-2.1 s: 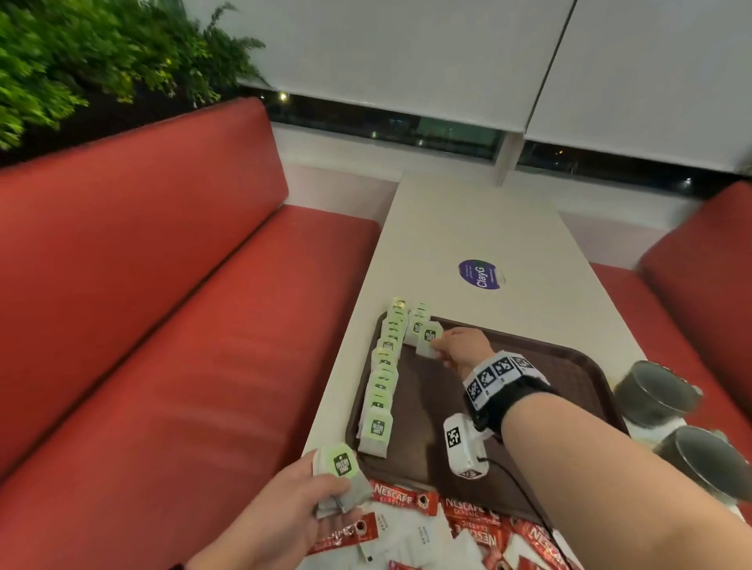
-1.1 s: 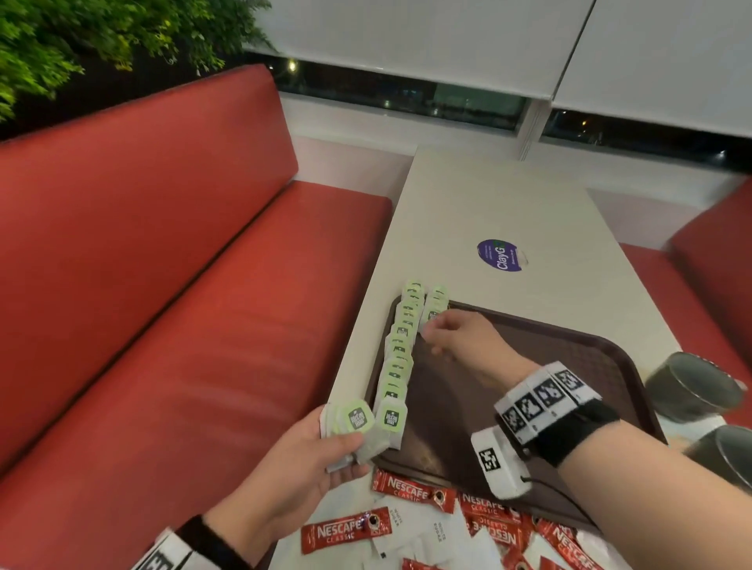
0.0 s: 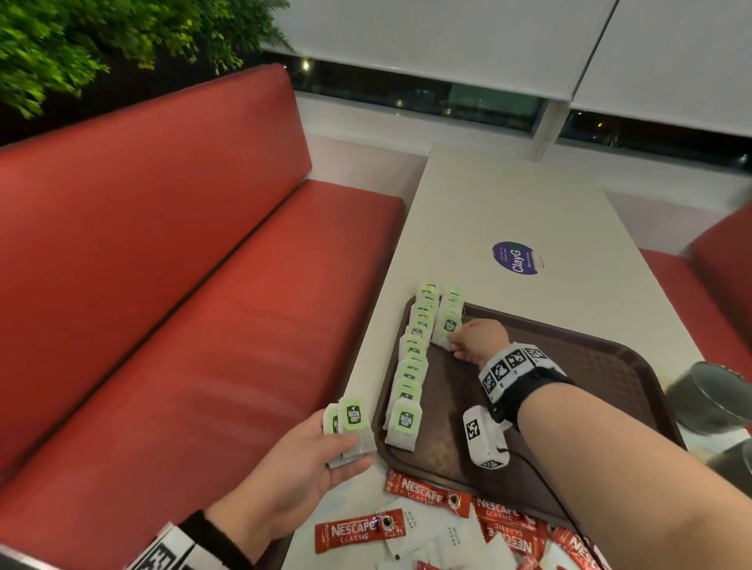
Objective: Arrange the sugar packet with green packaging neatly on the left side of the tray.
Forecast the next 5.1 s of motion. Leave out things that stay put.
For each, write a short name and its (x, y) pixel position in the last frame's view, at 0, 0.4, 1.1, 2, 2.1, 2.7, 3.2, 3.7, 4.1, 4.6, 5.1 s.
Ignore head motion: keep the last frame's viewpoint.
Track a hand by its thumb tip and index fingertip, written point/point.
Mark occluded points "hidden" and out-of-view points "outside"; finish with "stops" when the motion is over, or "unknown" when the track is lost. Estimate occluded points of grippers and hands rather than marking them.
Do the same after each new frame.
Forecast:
green-tagged tea bag: (356, 423) (365, 421) (452, 339) (445, 336) (447, 338) (447, 338) hidden hidden hidden hidden hidden
green-tagged tea bag: hidden hidden (365, 426) (356, 432) (359, 431) (401, 428) (450, 343) (444, 345) (451, 352) (451, 352) hidden
green-tagged tea bag: hidden hidden hidden hidden hidden (375, 420) (353, 428) (344, 429) (390, 417) (426, 379) (442, 355)
left hand: (359, 437)/(370, 415) (369, 434)/(376, 406) (370, 439)/(383, 404) (367, 446)/(371, 415) (371, 443)/(375, 412) (407, 440)/(412, 405) (355, 424)/(369, 407) (348, 418)/(360, 410) (394, 407)/(412, 396) (396, 413)/(391, 382) (282, 482)/(293, 468)
right hand: (451, 338)/(454, 334) (450, 333)/(450, 332) (457, 350)/(463, 353) (453, 335)/(459, 345) (458, 326)/(461, 332) (399, 429)/(408, 433) (456, 354)/(460, 351) (462, 341)/(466, 336) (401, 429)/(408, 439) (426, 393)/(437, 397) (444, 364)/(451, 371)

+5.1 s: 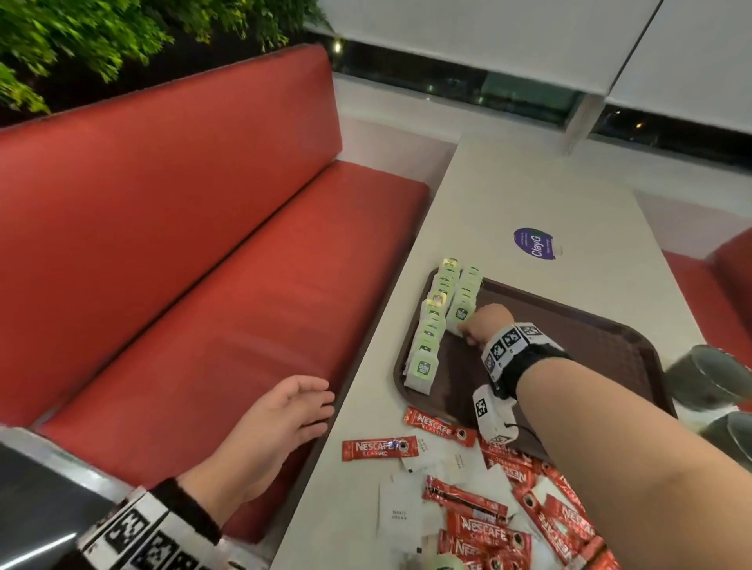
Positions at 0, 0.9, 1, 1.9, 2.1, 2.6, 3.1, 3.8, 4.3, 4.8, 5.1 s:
green-tagged tea bag: (444, 563) outside outside (444, 501) (552, 557) hidden hidden hidden hidden hidden hidden
green-tagged tea bag: hidden outside outside outside outside outside outside outside outside (428, 518) (478, 525)
green-tagged tea bag: hidden (615, 507) (615, 507) (615, 507) (615, 507) (615, 507) (615, 507) hidden hidden (614, 506) (634, 511)
left hand: (321, 396)/(329, 388) outside/(446, 530) outside/(445, 538) (440, 475)/(451, 474) (560, 526)/(555, 515) outside outside outside outside (463, 541)/(450, 504) (519, 555)/(493, 502)
right hand: (460, 326)/(466, 333) outside outside outside outside outside outside outside (644, 525)/(635, 508) (634, 517)/(620, 510) (654, 531)/(642, 532)

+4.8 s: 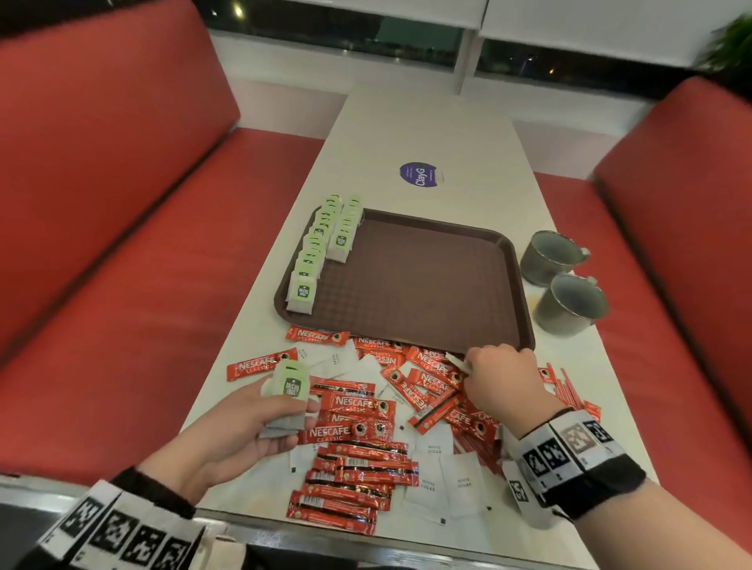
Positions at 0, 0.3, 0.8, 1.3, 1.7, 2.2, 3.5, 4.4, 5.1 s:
green-tagged tea bag: (287, 397) (328, 392) (320, 369) (313, 348) (308, 333) (262, 311) (302, 290) (330, 256) (318, 244)
green-tagged tea bag: (459, 363) (458, 355) (419, 375) (413, 364) (359, 273) (332, 244) (323, 239) hidden hidden
green-tagged tea bag: hidden hidden hidden hidden hidden hidden hidden (235, 288) (292, 280)
left hand: (317, 406)/(314, 387) (354, 400)/(353, 378) (432, 382)/(436, 370) (424, 368)/(427, 360) (314, 336)/(318, 321) (273, 321)/(279, 304) (312, 303)/(315, 278) (249, 298)/(251, 285) (292, 293)/(301, 280)
right hand: (473, 367)/(467, 367) (475, 367)/(464, 369) (431, 390)/(436, 381) (415, 390)/(421, 377) (369, 293)/(374, 290) (340, 259)/(342, 254) (312, 295)/(314, 286) (343, 262)/(342, 255) (292, 291)/(301, 290)

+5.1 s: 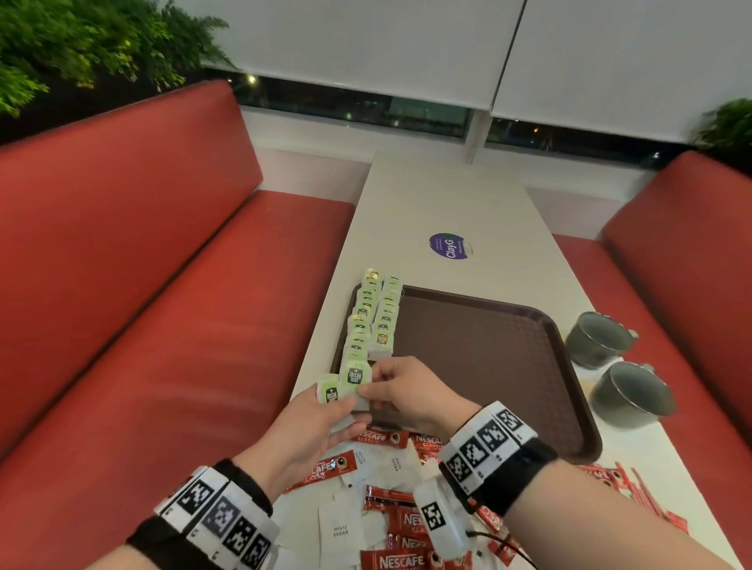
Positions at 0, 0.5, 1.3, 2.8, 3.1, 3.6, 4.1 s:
green-tagged tea bag: hidden hidden hidden (305, 410) (317, 405) (376, 374) (381, 374)
green-tagged tea bag: hidden hidden (315, 400) (381, 363) hidden hidden hidden
green-tagged tea bag: (355, 382) (391, 351) (379, 352) hidden hidden hidden hidden
left hand: (357, 397)/(362, 380) (333, 396)/(330, 382) (321, 407)/(319, 382) (309, 406)/(314, 394) (322, 396)/(326, 387) (344, 393)/(342, 382) (306, 409)/(308, 406)
right hand: (354, 393)/(366, 394) (395, 359)/(399, 362) (383, 343)/(388, 347) (389, 369)/(391, 362) (358, 381)/(364, 382) (376, 389)/(389, 393) (391, 377)/(395, 381)

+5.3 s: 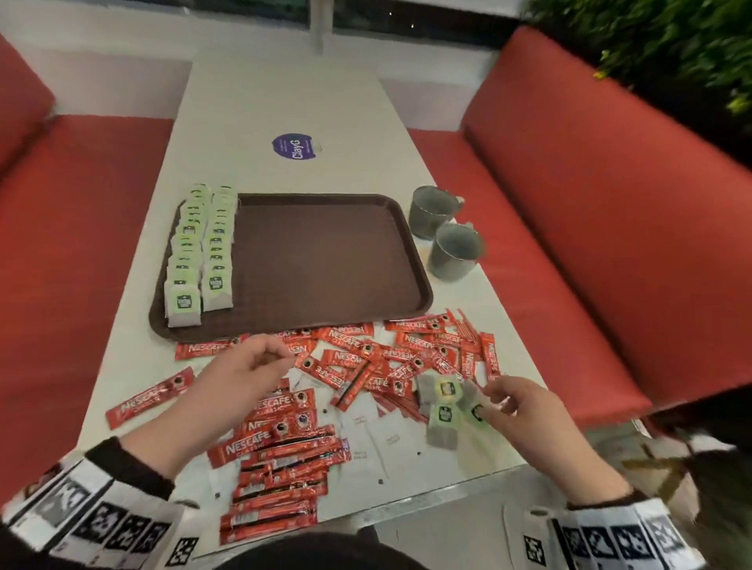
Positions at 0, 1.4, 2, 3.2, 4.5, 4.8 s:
green-tagged tea bag: (475, 407) (381, 362) (357, 354) hidden hidden hidden
green-tagged tea bag: (439, 389) (435, 389) (433, 391) (393, 370) hidden hidden
green-tagged tea bag: (443, 423) (443, 423) (443, 423) (443, 423) (431, 390) (436, 356)
left hand: (290, 357)/(297, 358) (378, 363)/(377, 372) (366, 357)/(371, 341) (397, 375)/(407, 363) (422, 351)/(438, 383) (400, 367)/(409, 365)
right hand: (477, 404)/(481, 398) (438, 388)/(434, 373) (436, 391)/(431, 371) (439, 382)/(436, 365) (422, 378)/(421, 368) (436, 347)/(442, 343)

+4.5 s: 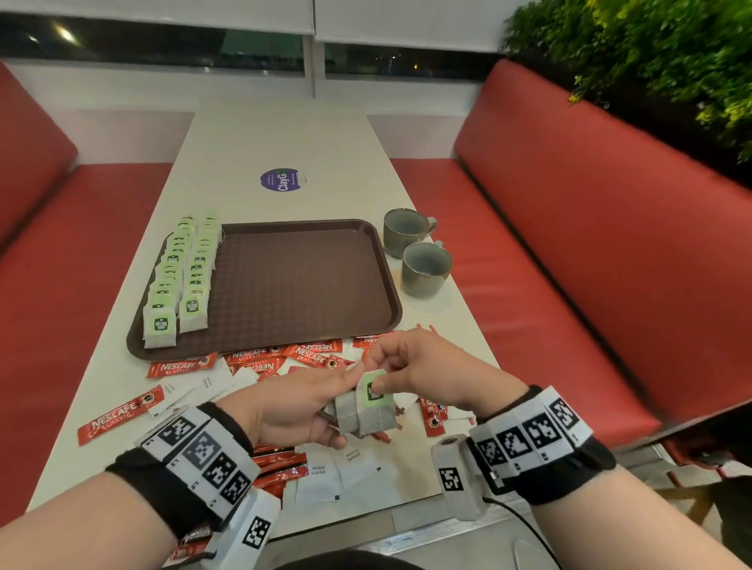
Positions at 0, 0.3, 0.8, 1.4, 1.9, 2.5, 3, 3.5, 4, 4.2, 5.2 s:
green-tagged tea bag: hidden hidden hidden hidden hidden hidden hidden hidden (85, 372) (83, 376) (131, 333)
green-tagged tea bag: (375, 400) (380, 366) (359, 368) (248, 356) (177, 402) (139, 378) (155, 323) (148, 315) (148, 315) hidden hidden
green-tagged tea bag: hidden hidden hidden hidden hidden (132, 400) (42, 401) (56, 390) (118, 352) (172, 313) hidden
left hand: (367, 361)/(388, 394) (349, 378)/(362, 377) (355, 345)/(374, 359) (250, 353)/(268, 354) (183, 397)/(195, 396) (149, 386)/(167, 381) (48, 403)/(58, 382) (59, 393)/(70, 370) (112, 370)/(122, 346) (96, 385)/(102, 355) (115, 322)/(132, 311)
right hand: (370, 389)/(365, 378) (386, 358)/(389, 354) (365, 362)/(369, 354) (391, 398)/(400, 379) (323, 407)/(324, 394) (175, 389)/(186, 386) (195, 326)/(194, 318) (171, 298)/(186, 282) (128, 359)/(132, 352) (176, 316)/(180, 316) (124, 342)/(137, 341)

